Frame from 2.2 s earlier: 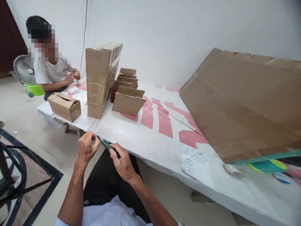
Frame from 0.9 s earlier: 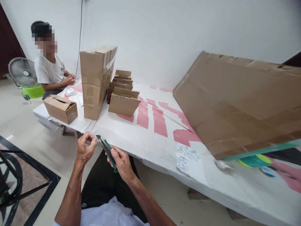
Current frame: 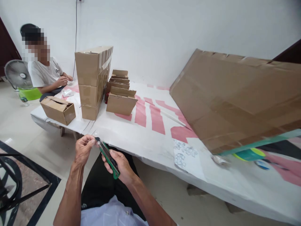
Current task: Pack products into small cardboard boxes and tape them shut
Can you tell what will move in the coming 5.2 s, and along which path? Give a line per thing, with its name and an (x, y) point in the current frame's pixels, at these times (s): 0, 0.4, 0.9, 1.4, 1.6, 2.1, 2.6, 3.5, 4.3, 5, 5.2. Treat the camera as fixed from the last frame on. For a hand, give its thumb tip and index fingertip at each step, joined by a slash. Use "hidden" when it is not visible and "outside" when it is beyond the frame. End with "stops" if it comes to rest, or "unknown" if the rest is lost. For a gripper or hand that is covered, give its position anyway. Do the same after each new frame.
green utility knife: (108, 158) (111, 160) (109, 157) (109, 155) (111, 151) (114, 146) (115, 141) (116, 142) (117, 143) (115, 145) (117, 146)
scrap of clear tape: (95, 136) (100, 136) (105, 140) (104, 143) (102, 144) (103, 143) (106, 145) (106, 143) (108, 146) stops
left hand: (96, 140)/(95, 141) (98, 139)/(98, 137) (104, 141)/(102, 142) (105, 143)/(102, 145) (103, 143)/(100, 144) (102, 143)/(100, 142) (106, 144)/(107, 147) (105, 142)/(108, 144) (108, 148)/(110, 150) (110, 149)/(111, 144) (110, 149)/(111, 141)
right hand: (110, 149)/(104, 156) (109, 150)/(101, 155) (109, 149)/(105, 153) (109, 150)/(105, 152) (112, 149)/(109, 151) (108, 143)/(109, 145) (106, 141)/(110, 142) (107, 143)/(110, 143) (108, 143)/(111, 144) stops

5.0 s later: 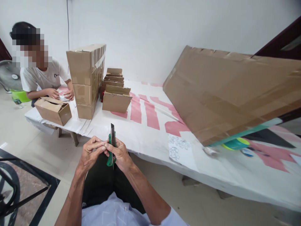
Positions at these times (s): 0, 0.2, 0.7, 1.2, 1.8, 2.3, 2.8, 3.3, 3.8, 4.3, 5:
green utility knife: (111, 143) (113, 144) (113, 146) (115, 144) (127, 134) (133, 128) (133, 128) (134, 128) (134, 129) stops
small cardboard box with slit top: (53, 110) (53, 110) (53, 110) (53, 110) (53, 110) (53, 110) (53, 110) (53, 110) (53, 110) (53, 110) (64, 117)
left hand: (106, 148)/(108, 143) (107, 148)/(107, 140) (103, 145)/(105, 145) (107, 149)/(107, 150) (87, 145)/(88, 144) (82, 152)/(80, 160) (87, 165)/(87, 168) (85, 164)/(86, 164) (75, 157)/(77, 156) (67, 115)/(58, 107) (75, 122)/(72, 115)
right hand: (104, 143)/(107, 144) (105, 144)/(108, 144) (105, 146)/(107, 146) (107, 142)/(108, 144) (121, 135)/(124, 137) (130, 131)/(130, 129) (131, 131)/(131, 128) (132, 131)/(131, 128) (131, 132)/(132, 129) stops

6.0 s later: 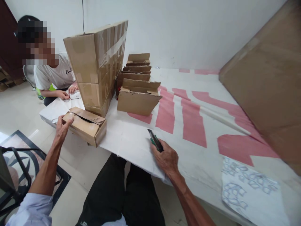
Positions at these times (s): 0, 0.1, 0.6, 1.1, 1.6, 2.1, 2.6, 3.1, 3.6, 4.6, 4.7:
green utility knife: (157, 142) (157, 142) (157, 142) (159, 146) (161, 173) stops
small cardboard box with slit top: (86, 126) (92, 128) (106, 132) (123, 139) (132, 142) (137, 142) (135, 145) (135, 145) (135, 145) (137, 145) (139, 143)
small white sticker label: hidden hidden hidden hidden (111, 139) (119, 140) (129, 142) (130, 142) (130, 142) (132, 142) (138, 136)
left hand: (74, 119)/(69, 118) (77, 121)/(73, 120) (91, 131)/(89, 115) (103, 153)/(101, 125) (114, 161)/(109, 126) (122, 163)/(117, 130) (130, 165)/(125, 129) stops
right hand: (152, 143)/(154, 139) (152, 143)/(154, 139) (152, 143)/(154, 138) (157, 138)/(159, 136) (154, 139)/(149, 131) (152, 134)/(145, 128) (133, 137)/(133, 139) (134, 138)/(133, 141) (133, 138)/(133, 141) (132, 133)/(133, 138) (140, 130)/(139, 135)

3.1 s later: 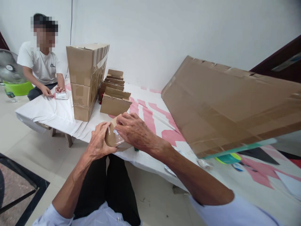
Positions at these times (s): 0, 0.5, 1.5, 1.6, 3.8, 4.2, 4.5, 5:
small cardboard box with slit top: (118, 136) (118, 136) (120, 135) (121, 133) (117, 129) (117, 129) (118, 130) (122, 132)
small white sticker label: (116, 132) (116, 132) (118, 130) (123, 123) hidden hidden hidden hidden
small white sticker label: hidden hidden hidden (115, 130) (103, 125) (104, 126) (105, 126) (109, 129)
left hand: (115, 150)/(113, 123) (116, 150)/(113, 123) (116, 149)/(114, 123) (115, 149)/(113, 123) (108, 138)/(102, 118) (108, 139)/(102, 119) (110, 140)/(103, 119) (110, 144)/(107, 123)
right hand: (119, 128)/(118, 131) (118, 128)/(117, 132) (118, 123)/(118, 128) (124, 119)/(124, 123) (179, 152)/(175, 152) (179, 152)/(174, 153) (182, 154)/(176, 152) (164, 129)/(158, 129)

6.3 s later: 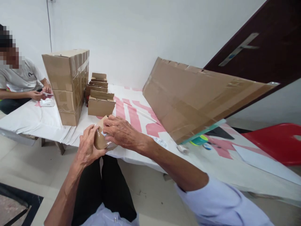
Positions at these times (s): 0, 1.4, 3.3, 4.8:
small cardboard box with slit top: (104, 135) (106, 136) (103, 131) (95, 133)
left hand: (106, 149)/(101, 127) (105, 149)/(102, 127) (96, 143)/(87, 122) (88, 147)/(79, 127)
right hand: (106, 136)/(105, 135) (104, 130)/(105, 133) (158, 139)/(155, 141) (156, 140)/(160, 145)

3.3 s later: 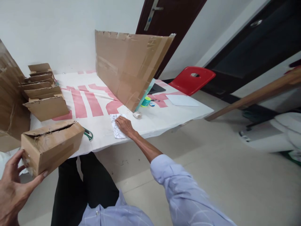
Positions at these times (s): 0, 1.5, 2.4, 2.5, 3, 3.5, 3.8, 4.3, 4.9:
green utility knife: (87, 134) (87, 134) (87, 134) (87, 134) (87, 134) (87, 134) (88, 135) (81, 129) (47, 147)
small cardboard box with slit top: (53, 146) (47, 151) (49, 158) (48, 158) (48, 160) (50, 159) (51, 158) (51, 159) (51, 161)
left hand: (46, 168)/(23, 148) (41, 175)/(21, 157) (33, 179)/(17, 164) (32, 178)/(19, 166) (31, 172)/(28, 159) (31, 173)/(32, 159) (32, 173)/(33, 158) (33, 173)/(32, 159) (33, 174)/(29, 162)
right hand: (116, 121)/(115, 123) (116, 123)/(119, 126) (66, 144)/(64, 142) (66, 143)/(64, 142) (64, 144)/(64, 146) (79, 129)/(80, 131) (89, 140)/(90, 138) (79, 124)/(86, 129) (55, 146)/(53, 143)

